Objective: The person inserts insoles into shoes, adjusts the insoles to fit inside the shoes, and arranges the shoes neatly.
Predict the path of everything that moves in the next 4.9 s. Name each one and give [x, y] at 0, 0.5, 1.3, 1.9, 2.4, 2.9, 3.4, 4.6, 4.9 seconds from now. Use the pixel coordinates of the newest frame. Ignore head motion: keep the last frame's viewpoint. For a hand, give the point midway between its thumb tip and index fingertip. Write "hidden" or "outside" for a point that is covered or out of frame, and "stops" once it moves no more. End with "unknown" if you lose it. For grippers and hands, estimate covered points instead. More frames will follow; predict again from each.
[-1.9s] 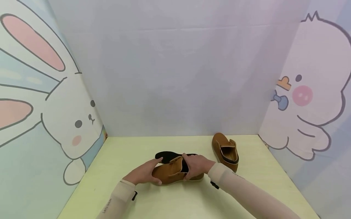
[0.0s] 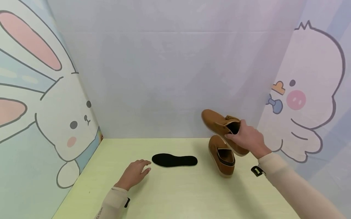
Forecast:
brown shoe: [225, 130] [246, 135] [249, 148] [250, 152] [253, 156] stops
brown shoe: [222, 156] [222, 156] [222, 156] [222, 156] [222, 156] [222, 156] [221, 155] [219, 155] [215, 151]
left hand: [149, 169] [151, 170] [154, 170] [155, 171] stops
right hand: [235, 133] [255, 138] [259, 151] [259, 154] [257, 145] [227, 141] [224, 149] [223, 149] [216, 147]

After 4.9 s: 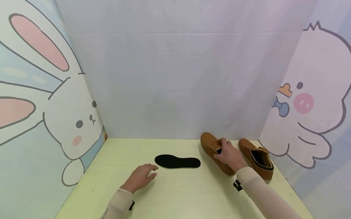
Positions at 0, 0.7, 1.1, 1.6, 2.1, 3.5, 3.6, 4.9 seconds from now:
brown shoe: [218, 153] [189, 164] [181, 175] [177, 179] stops
left hand: [156, 174] [150, 169] [151, 168] [153, 169] [157, 170] [174, 169] [173, 168] [166, 173]
right hand: [220, 149] [191, 161] [182, 172] [177, 175] [183, 175] [189, 179] stops

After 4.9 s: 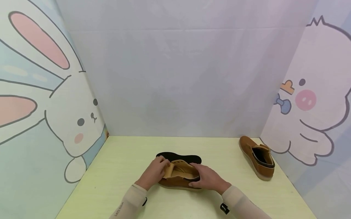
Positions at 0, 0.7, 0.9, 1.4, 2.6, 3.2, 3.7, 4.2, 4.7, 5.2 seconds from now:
black insole: [179, 157] [179, 157] [179, 157] [179, 157] [179, 157] [178, 158] [185, 157] [207, 158] [215, 160] [213, 159]
left hand: [167, 170] [175, 175] [174, 175] [176, 175] [176, 177] stops
right hand: [190, 177] [190, 176] [189, 176] [187, 170] [185, 170] [190, 159] [200, 166] [221, 169] [223, 167] [214, 165]

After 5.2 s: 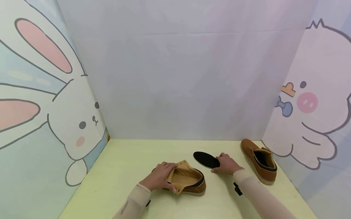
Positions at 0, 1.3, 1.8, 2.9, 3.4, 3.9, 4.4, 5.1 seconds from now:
black insole: [213, 162] [212, 165] [213, 166] [210, 159] [203, 164] [200, 168] [193, 169] [189, 171]
right hand: [215, 168] [213, 172] [217, 172] [217, 166] [212, 168] [207, 171] [200, 172] [193, 176]

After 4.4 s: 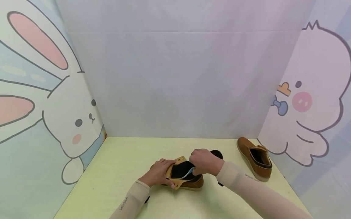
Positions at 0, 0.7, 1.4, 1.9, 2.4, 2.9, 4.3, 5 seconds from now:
black insole: [191, 167] [187, 169] [182, 170] [178, 170] [176, 172] stops
right hand: [198, 170] [191, 173] [186, 175] [182, 176] [177, 176] [174, 177] [182, 182] [184, 183]

